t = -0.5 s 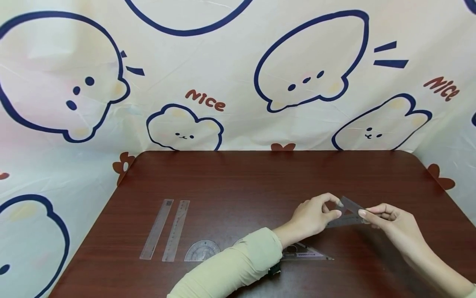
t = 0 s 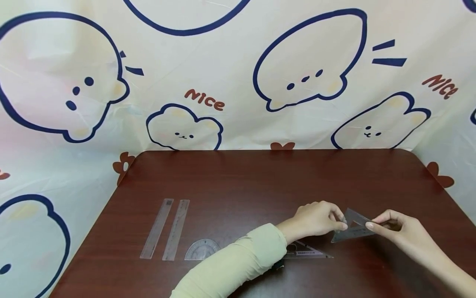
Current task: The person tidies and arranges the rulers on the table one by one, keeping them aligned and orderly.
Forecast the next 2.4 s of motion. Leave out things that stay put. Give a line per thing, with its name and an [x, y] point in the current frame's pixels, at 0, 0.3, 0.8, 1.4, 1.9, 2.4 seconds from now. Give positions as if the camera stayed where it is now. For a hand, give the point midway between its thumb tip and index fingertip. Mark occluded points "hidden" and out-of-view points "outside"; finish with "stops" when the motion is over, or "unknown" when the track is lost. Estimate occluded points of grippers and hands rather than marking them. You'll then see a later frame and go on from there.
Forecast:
gray translucent triangle ruler: [353, 227] [355, 233] [358, 240] [359, 243] stops
left hand: [342, 226] [345, 233] [348, 243] [349, 247] stops
right hand: [363, 225] [366, 230] [370, 239] [370, 244] stops

